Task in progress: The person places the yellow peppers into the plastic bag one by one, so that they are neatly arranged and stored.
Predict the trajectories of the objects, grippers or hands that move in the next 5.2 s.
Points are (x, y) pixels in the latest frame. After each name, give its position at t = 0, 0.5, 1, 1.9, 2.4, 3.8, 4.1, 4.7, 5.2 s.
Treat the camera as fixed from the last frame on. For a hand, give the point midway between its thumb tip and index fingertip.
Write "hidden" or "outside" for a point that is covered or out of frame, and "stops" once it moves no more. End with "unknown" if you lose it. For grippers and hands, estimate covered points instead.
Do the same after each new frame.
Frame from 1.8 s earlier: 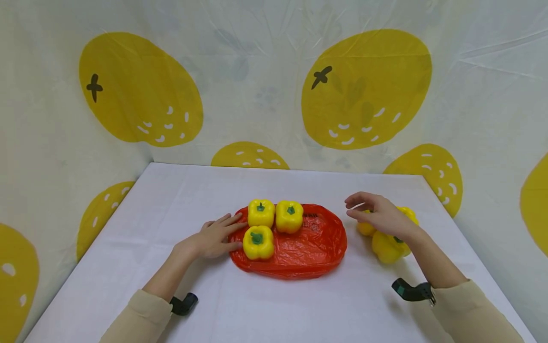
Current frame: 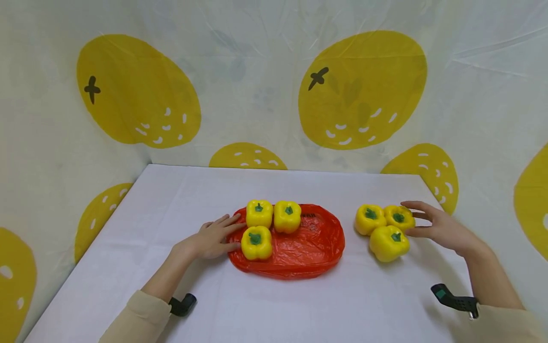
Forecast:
yellow bell pepper: (398, 218) (399, 218) (405, 212) (393, 200) (372, 207) (341, 219) (334, 221) (330, 223) (327, 226)
right hand: (410, 217) (405, 218) (415, 212) (404, 202) (381, 208) (349, 221) (344, 222) (338, 224) (334, 226)

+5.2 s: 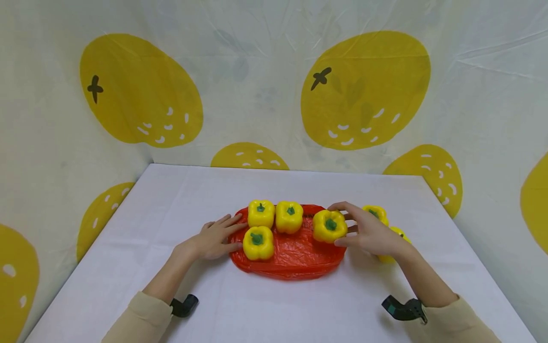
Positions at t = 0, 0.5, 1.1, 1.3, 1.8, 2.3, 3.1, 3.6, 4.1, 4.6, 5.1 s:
yellow bell pepper: (330, 227) (328, 229) (328, 230) (328, 231) (327, 232) (328, 233) (322, 240) (310, 245) (297, 246) (290, 246) (291, 247)
right hand: (337, 227) (336, 229) (335, 231) (334, 231) (334, 232) (334, 233) (328, 240) (317, 245) (303, 247) (300, 246) (311, 243)

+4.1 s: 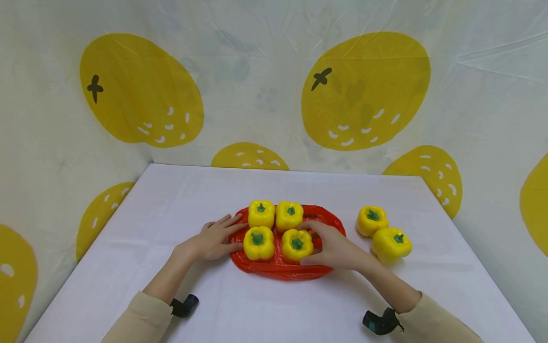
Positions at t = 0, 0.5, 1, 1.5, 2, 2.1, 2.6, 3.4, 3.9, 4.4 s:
right hand: (303, 247) (300, 246) (311, 243) (321, 239) (337, 224) (342, 223) (354, 217) (373, 218) (376, 223) (385, 238)

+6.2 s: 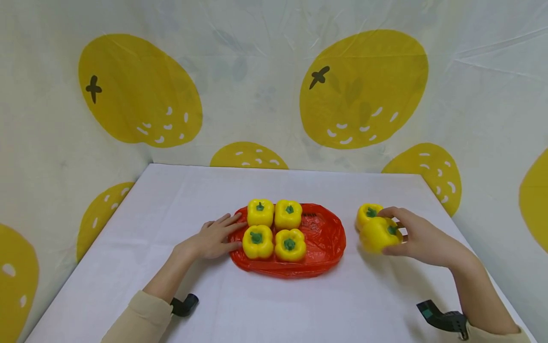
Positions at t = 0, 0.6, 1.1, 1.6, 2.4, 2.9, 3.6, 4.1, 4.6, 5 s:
yellow bell pepper: (380, 235) (372, 227) (366, 223) (362, 224) (353, 222) (343, 221) (335, 224) (332, 225) (329, 225) (327, 227)
right hand: (385, 234) (378, 227) (372, 223) (368, 223) (359, 221) (348, 221) (340, 223) (336, 224) (334, 225) (331, 225)

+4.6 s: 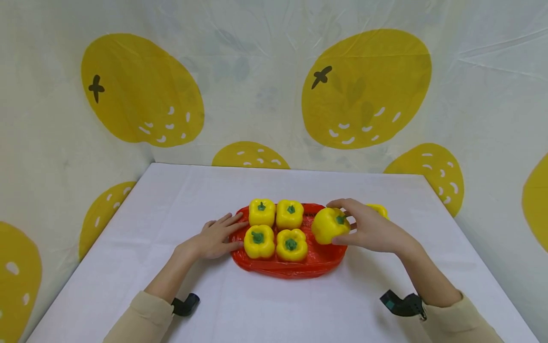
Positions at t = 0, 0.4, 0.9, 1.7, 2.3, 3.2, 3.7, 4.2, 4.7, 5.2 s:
yellow bell pepper: (330, 226) (328, 227) (324, 228) (323, 229) (315, 220) (330, 235) (329, 244) (325, 245) (323, 243) (322, 238)
right hand: (335, 225) (333, 225) (328, 227) (325, 228) (319, 221) (332, 235) (329, 245) (325, 245) (322, 242) (327, 238)

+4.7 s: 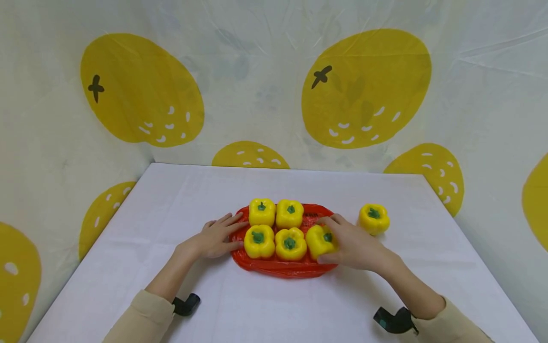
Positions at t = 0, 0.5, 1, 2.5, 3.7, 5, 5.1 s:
yellow bell pepper: (323, 243) (322, 238) (320, 222) stops
right hand: (322, 242) (327, 238) (325, 221) (344, 217) (364, 213) (367, 217) (367, 218)

